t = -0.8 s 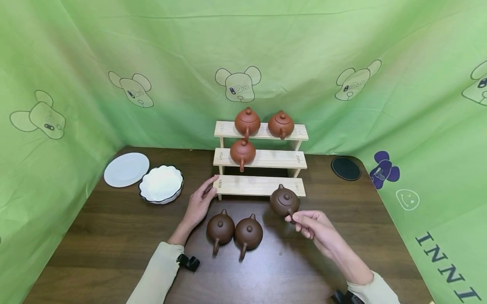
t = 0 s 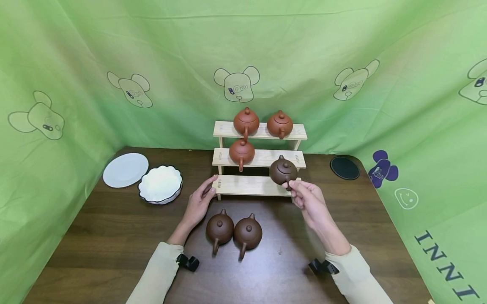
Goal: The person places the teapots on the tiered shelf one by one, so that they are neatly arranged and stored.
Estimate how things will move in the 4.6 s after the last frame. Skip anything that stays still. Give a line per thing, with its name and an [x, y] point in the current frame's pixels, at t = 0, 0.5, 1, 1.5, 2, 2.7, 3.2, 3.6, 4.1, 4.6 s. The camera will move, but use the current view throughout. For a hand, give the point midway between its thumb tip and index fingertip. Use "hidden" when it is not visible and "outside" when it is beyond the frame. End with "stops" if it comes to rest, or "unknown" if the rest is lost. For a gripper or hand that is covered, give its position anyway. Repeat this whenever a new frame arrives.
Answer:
dark brown clay teapot: [283, 171] [282, 162] [281, 155] stops
right hand: [293, 187] [288, 174] [286, 165] [286, 161] [287, 163] [292, 166] [297, 171] [294, 180] [290, 193] [282, 206]

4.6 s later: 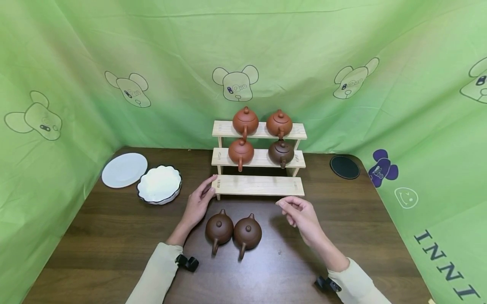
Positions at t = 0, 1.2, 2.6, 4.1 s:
right hand: [282, 206] [259, 251] [256, 260] [257, 249]

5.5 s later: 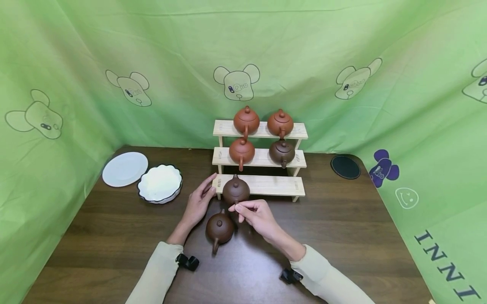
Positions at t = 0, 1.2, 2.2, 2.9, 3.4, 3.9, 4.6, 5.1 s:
brown clay teapot: [236, 193] [236, 180] stops
right hand: [235, 210] [233, 196] [242, 200] [239, 225] [235, 240] [230, 256] [224, 259] [219, 258]

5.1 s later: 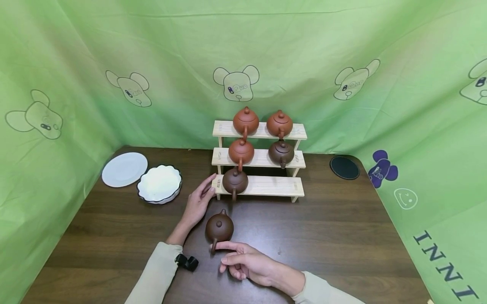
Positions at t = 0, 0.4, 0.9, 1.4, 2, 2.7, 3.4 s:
brown clay teapot: [219, 228] [221, 229] [224, 231] [229, 232] [248, 226] [268, 199] [280, 186]
right hand: [219, 258] [224, 258] [230, 252] [238, 251] [257, 245] [276, 216] [284, 202]

